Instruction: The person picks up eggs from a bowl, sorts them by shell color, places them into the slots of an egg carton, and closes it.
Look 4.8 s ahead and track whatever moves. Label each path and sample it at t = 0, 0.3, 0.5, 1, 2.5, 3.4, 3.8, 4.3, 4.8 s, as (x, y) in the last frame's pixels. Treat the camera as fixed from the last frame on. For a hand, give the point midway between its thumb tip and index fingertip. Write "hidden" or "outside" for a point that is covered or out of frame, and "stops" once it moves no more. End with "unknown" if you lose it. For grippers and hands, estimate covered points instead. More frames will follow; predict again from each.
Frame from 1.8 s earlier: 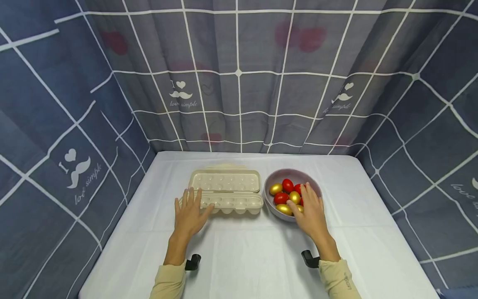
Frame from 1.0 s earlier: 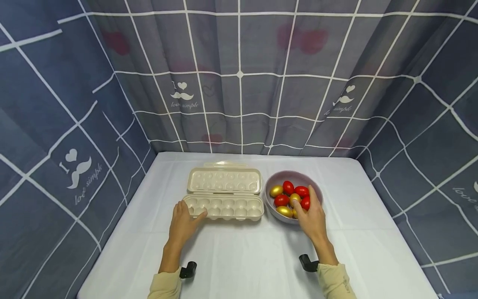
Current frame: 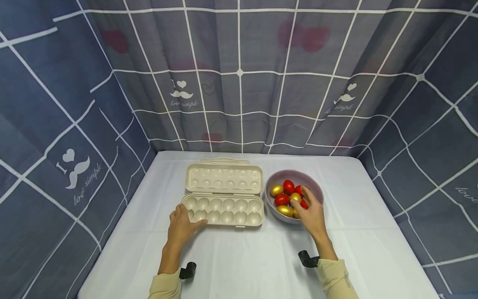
red egg: (282, 199) (282, 199) (282, 199) (282, 199) (282, 199) (282, 199) (271, 199) stops
right hand: (297, 194) (293, 194) (291, 193) (288, 193) (278, 195) (273, 200) (272, 201) (272, 200) (275, 197)

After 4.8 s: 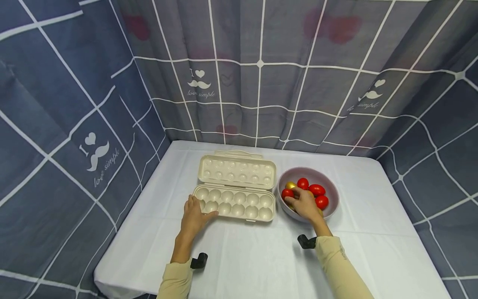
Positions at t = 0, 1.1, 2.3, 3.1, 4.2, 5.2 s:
red egg: (288, 194) (294, 187) (268, 182) (254, 188) (244, 188) (233, 194)
right hand: (288, 195) (295, 187) (268, 184) (252, 190) (241, 191) (229, 196)

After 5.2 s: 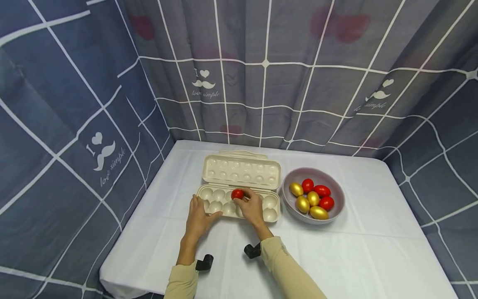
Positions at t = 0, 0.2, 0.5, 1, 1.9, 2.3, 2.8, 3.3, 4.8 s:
right hand: (234, 196) (231, 196) (229, 196) (228, 197) (232, 195) (233, 192) (237, 189) (248, 183) (292, 180)

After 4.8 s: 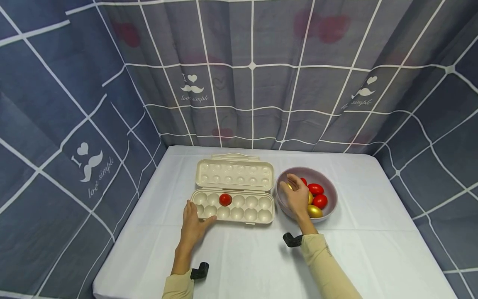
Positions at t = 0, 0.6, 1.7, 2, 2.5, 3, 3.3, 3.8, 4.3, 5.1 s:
red egg: (303, 182) (303, 182) (303, 182) (298, 183) (291, 185) (287, 185) (285, 186) (284, 188) (283, 190) (284, 186)
right hand: (284, 180) (295, 178) (305, 180) (302, 181) (295, 184) (290, 184) (287, 184) (285, 186) stops

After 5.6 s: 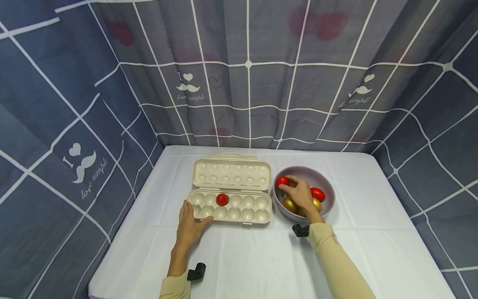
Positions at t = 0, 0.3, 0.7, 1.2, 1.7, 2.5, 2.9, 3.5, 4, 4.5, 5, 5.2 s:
red egg: (283, 182) (284, 181) (285, 179) (287, 179) (281, 180) (266, 182) (262, 185) (242, 193) (240, 194) (237, 197) stops
right hand: (281, 183) (281, 182) (283, 180) (285, 179) (280, 181) (264, 183) (260, 185) (239, 194) (237, 195) (234, 199) stops

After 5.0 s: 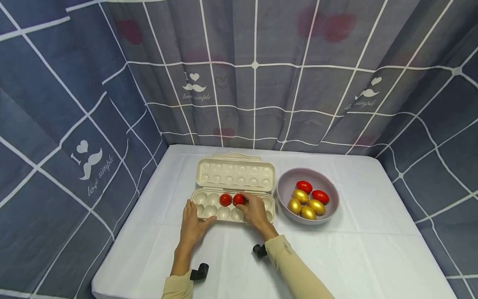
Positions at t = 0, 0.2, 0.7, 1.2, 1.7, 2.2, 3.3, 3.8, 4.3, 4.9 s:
right hand: (235, 202) (237, 201) (238, 201) (239, 199) (244, 196) (254, 191) (281, 185) (294, 184) (300, 182) (302, 183)

